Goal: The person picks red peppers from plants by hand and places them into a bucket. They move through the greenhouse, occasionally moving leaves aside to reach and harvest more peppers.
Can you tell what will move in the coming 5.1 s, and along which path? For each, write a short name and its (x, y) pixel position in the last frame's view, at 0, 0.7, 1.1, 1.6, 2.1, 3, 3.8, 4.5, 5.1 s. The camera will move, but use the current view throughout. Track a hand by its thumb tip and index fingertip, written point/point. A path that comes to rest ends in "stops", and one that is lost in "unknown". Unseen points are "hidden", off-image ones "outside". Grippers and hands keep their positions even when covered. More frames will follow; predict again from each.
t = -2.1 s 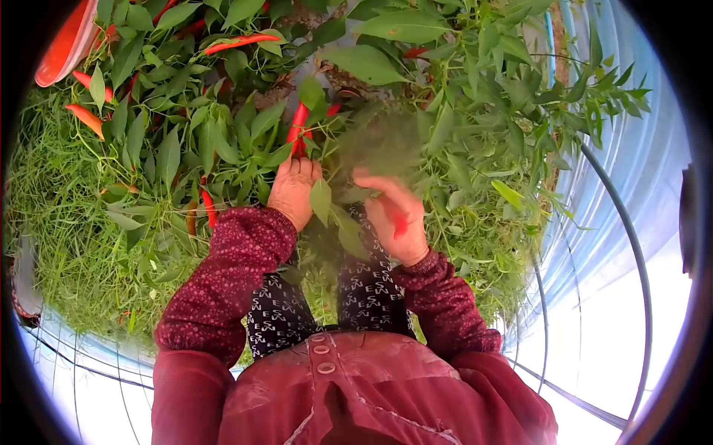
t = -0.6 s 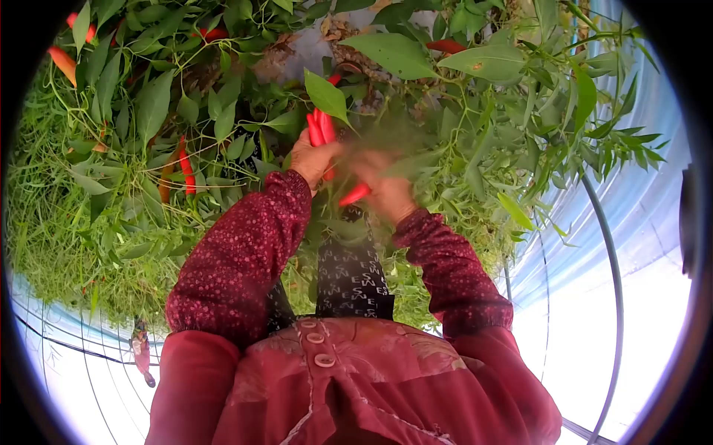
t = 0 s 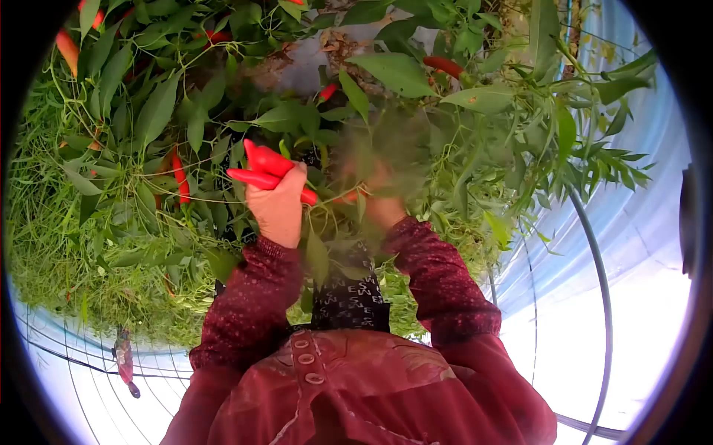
bunch of red peppers: (271, 174) (334, 166) (351, 183) (351, 194) (348, 202) (334, 196) (153, 193) (147, 206) (157, 231)
bunch of red and orange peppers: (350, 197) (385, 170) (438, 66) (512, 60) (331, 36) (305, 62) (249, 183) (269, 187) (262, 192)
left hand: (305, 166)/(294, 161) (331, 191)/(325, 174) (337, 203)/(331, 183) (332, 210)/(328, 191) (331, 216)/(329, 198) (321, 214)/(317, 192) (171, 204)/(164, 195) (165, 218)/(161, 215) (173, 250)/(159, 232)
right hand: (358, 191)/(349, 170) (377, 171)/(372, 144) (462, 78)/(470, 72) (491, 76)/(492, 55) (320, 53)/(325, 62) (299, 87)/(303, 70) (257, 215)/(252, 190) (282, 216)/(276, 194) (268, 224)/(265, 201)

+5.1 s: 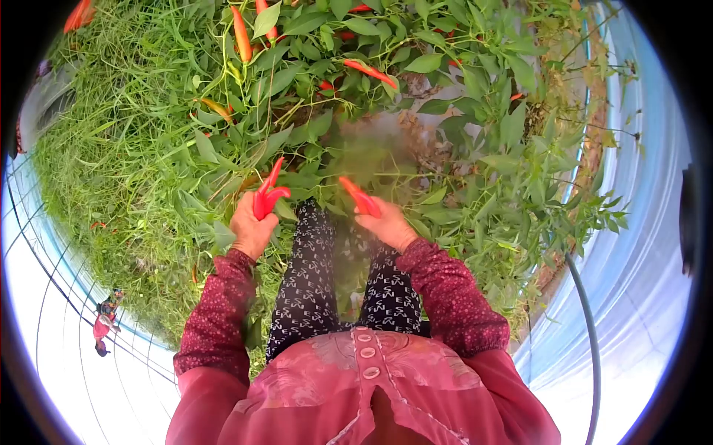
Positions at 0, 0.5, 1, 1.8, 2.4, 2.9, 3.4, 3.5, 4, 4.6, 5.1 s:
bunch of red peppers: (267, 196) (248, 234) (188, 242) (86, 224) (53, 252) (39, 317) (48, 316) (58, 338) (45, 326) (51, 339) (49, 356)
bunch of red and orange peppers: (361, 198) (329, 177) (256, 151) (114, 262) (72, 319) (68, 370) (78, 346) (69, 349) (52, 334) (56, 346) (54, 359)
left hand: (272, 215)/(267, 198) (260, 238)/(241, 212) (213, 243)/(190, 211) (94, 261)/(90, 206) (59, 304)/(72, 232) unknown
right hand: (359, 219)/(358, 206) (324, 208)/(317, 182) (242, 197)/(242, 156) (110, 280)/(111, 219) (90, 349)/(65, 250) (97, 400)/(52, 310) (81, 358)/(64, 291) (66, 355)/(68, 294) (57, 362)/(67, 294) (54, 374)/(61, 302) (61, 379)/(67, 328)

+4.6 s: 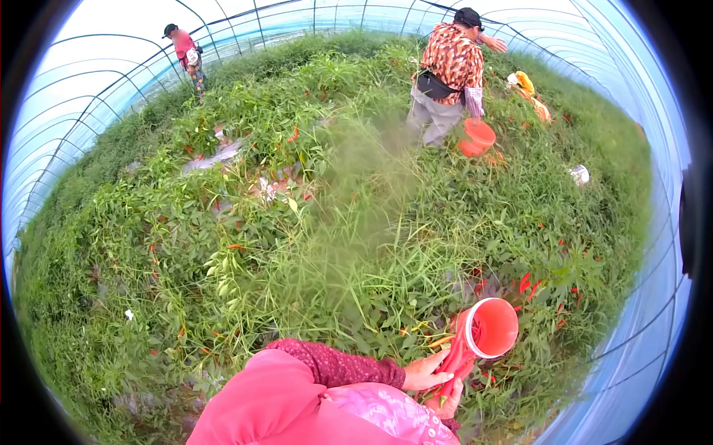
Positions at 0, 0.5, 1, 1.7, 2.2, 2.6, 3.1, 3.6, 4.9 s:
bunch of red peppers: (455, 365) (458, 370) (474, 375) hidden hidden hidden hidden hidden hidden
bunch of red and orange peppers: (453, 368) (457, 371) (473, 374) hidden hidden hidden hidden hidden hidden
left hand: (450, 375)/(453, 347) (451, 374)/(453, 356) (434, 370)/(433, 366) (392, 355)/(392, 357) (417, 365)/(415, 367) (409, 360)/(407, 361) (395, 353)/(393, 355) (392, 355)/(391, 357) (388, 357)/(387, 359)
right hand: (462, 381)/(450, 364) (458, 381)/(448, 368) (477, 379)/(467, 370) (474, 361)/(472, 358) (425, 431)/(424, 429) (425, 433)/(424, 431) (430, 425)/(429, 423) (427, 427)/(426, 424) (425, 426)/(425, 424)

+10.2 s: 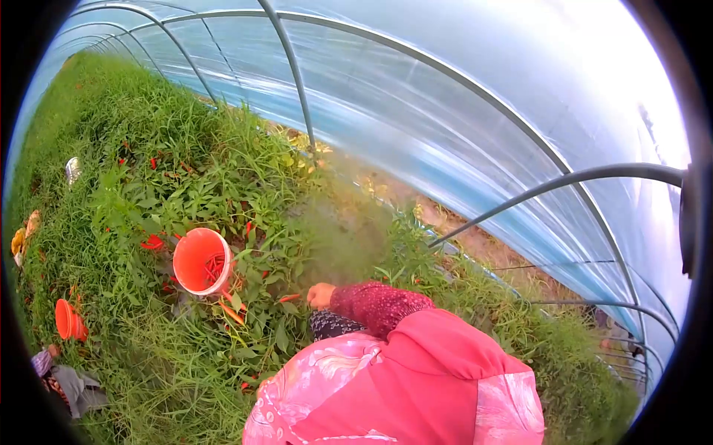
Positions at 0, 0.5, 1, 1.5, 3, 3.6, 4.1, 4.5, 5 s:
small red pepper: hidden hidden hidden hidden hidden (319, 267) (299, 294) (309, 290) (316, 318)
long slender red pepper: (290, 298) (290, 298) (290, 298) (290, 298) (290, 298) (293, 304) (296, 300) (309, 290) (315, 325)
left hand: (269, 375)/(270, 373) (269, 352)/(270, 348) (275, 377)/(275, 373) (290, 356)/(291, 353) (289, 305)/(289, 305) (285, 314)/(283, 309) (296, 311)/(296, 315) (300, 312)/(296, 310) (294, 322)/(294, 326)
right hand: (313, 305)/(310, 301) (346, 305)/(346, 305) (323, 308)/(322, 306) (314, 295)/(312, 295) (321, 256)/(320, 256) (320, 278)/(320, 280) (297, 303)/(299, 307) (307, 298)/(308, 299) (317, 326)/(317, 329)

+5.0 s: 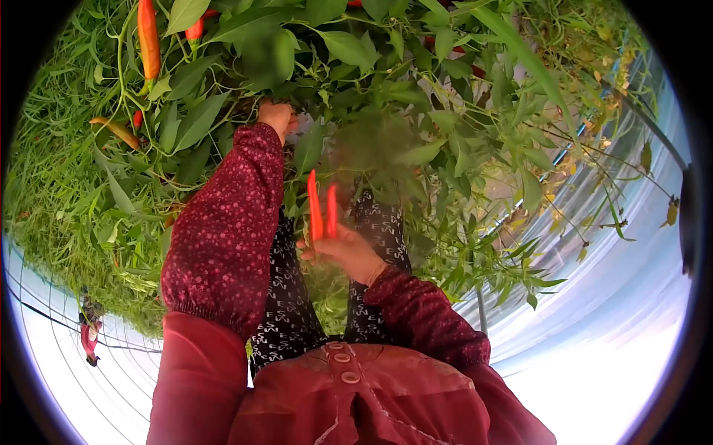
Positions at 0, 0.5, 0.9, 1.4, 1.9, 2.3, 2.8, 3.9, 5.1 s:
small red pepper: (332, 211) (337, 198) (346, 192) (362, 212) (359, 229) (355, 223) (358, 254) (366, 182) (295, 160)
long slender red pepper: (314, 206) (322, 187) (330, 182) (351, 197) (353, 203) (346, 198) (345, 245) (358, 164) (295, 138)
tapered red pepper: hidden hidden (277, 138) (288, 285) (319, 276) (344, 269) (352, 301) (353, 242) (290, 210)
left hand: (288, 109)/(279, 103) (293, 82)/(278, 83) (251, 118)/(265, 120) (291, 221)/(299, 200) (319, 245)/(322, 240) (304, 219)/(324, 213) (295, 197)/(294, 206) (247, 135)/(245, 120) (257, 225)/(267, 213)
right hand: (317, 244)/(308, 224) (321, 222)/(313, 209) (332, 216)/(325, 208) (348, 239)/(334, 227) (339, 255)/(330, 242) (339, 247)/(325, 240) (341, 277)/(324, 265) (348, 205)/(333, 195) (276, 181)/(271, 167)

